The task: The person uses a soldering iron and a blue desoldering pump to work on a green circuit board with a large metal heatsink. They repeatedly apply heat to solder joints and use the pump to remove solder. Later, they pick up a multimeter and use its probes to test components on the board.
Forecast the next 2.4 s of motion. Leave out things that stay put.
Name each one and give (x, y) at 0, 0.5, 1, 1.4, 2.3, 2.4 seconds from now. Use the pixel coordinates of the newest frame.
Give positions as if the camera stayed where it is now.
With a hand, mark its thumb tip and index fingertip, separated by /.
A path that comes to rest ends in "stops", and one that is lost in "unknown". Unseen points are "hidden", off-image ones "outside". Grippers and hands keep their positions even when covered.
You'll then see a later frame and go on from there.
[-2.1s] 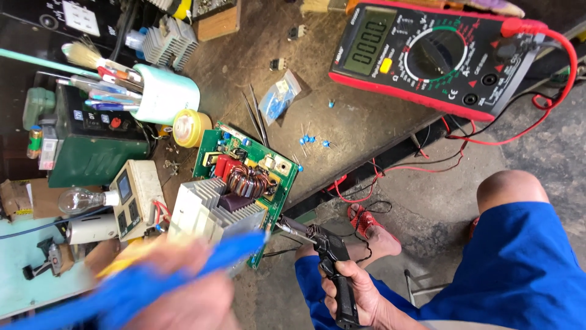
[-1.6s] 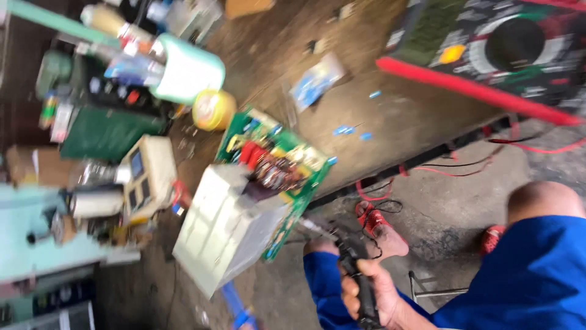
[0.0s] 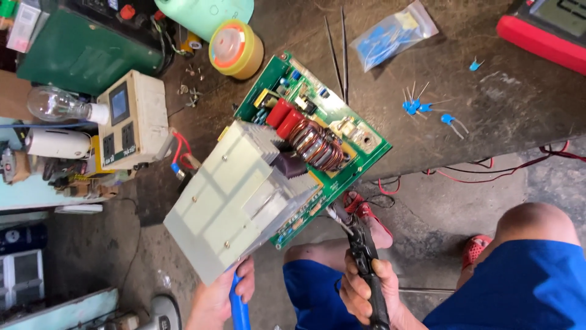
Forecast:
black soldering gun: (363, 250) (349, 249) (348, 243) (343, 240) (349, 244) (348, 246)
blue desoldering pump: (239, 307) (227, 320) outside (265, 262) (286, 204) (288, 197)
right hand: (374, 261)/(356, 269) (360, 255)/(342, 264) (356, 251)/(339, 259) stops

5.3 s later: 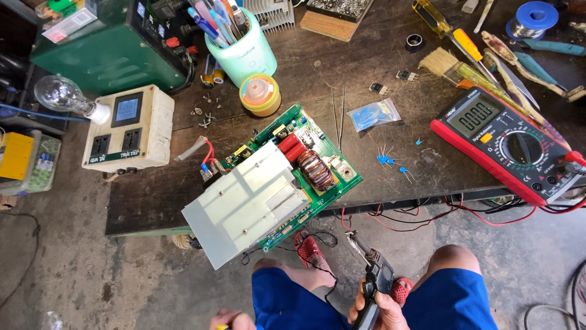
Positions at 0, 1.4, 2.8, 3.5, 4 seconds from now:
black soldering gun: (377, 278) (392, 277) (389, 277) (385, 275) (371, 284)
blue desoldering pump: (223, 326) hidden (306, 283) hidden hidden
right hand: (377, 292)/(361, 284) (393, 292)/(377, 286) (388, 292)/(371, 289) (384, 288)/(369, 281) (359, 300)/(349, 302)

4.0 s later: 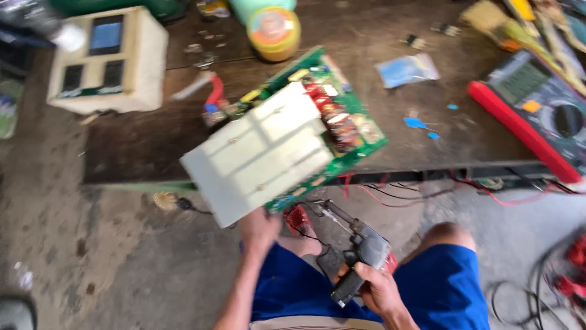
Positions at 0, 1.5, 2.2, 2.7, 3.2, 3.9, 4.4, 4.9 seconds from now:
black soldering gun: (368, 253) (203, 239) (180, 267) hidden hidden hidden hidden hidden
left hand: (305, 217)/(306, 222) (216, 253)/(216, 247) (228, 312)/(237, 316) unknown

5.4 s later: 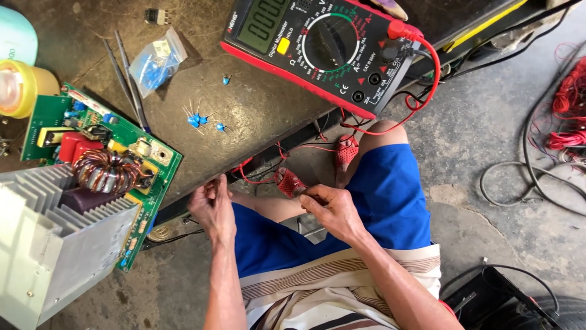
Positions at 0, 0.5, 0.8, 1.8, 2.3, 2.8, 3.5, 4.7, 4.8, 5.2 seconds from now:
red and black digital multimeter: (319, 44) (319, 44) (319, 44) (265, 79) (258, 109) (250, 101) (268, 77) (275, 141) (284, 151) (246, 154)
red multimeter test lead: (417, 108) (417, 108) (417, 108) (364, 142) (341, 151) (380, 143) (373, 131) (349, 169) stops
left hand: (222, 175)/(222, 181) (223, 158)/(212, 153) (262, 179)/(261, 174) (267, 91)/(238, 94) (259, 101)/(266, 92) (265, 112)/(271, 102) (263, 88)/(246, 83) (287, 180)/(277, 175) (292, 185)/(294, 168) (273, 171)/(288, 169)
right hand: (302, 197)/(303, 201) (300, 190)/(302, 195) (351, 145)/(361, 127) (392, 140)/(381, 138) (337, 174)/(344, 131) (419, 122)/(415, 117) (385, 136)/(379, 128) (378, 128)/(370, 123) (390, 128)/(380, 127) (261, 200)/(253, 146)

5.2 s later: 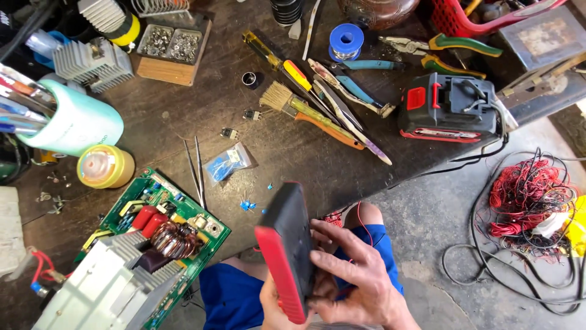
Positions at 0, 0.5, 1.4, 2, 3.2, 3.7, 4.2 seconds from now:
red and black digital multimeter: (287, 252) (324, 251) (311, 169) (294, 139) stops
red multimeter test lead: (361, 218) (361, 218) (361, 218) (361, 218) hidden hidden (344, 290)
left hand: (297, 261)/(310, 260) (324, 280)/(328, 253) (309, 205)/(295, 195) (287, 246)/(279, 241) unknown
right hand: (310, 305)/(312, 256) (325, 291)/(339, 251) (343, 158)/(345, 158) (379, 264)/(379, 215) unknown

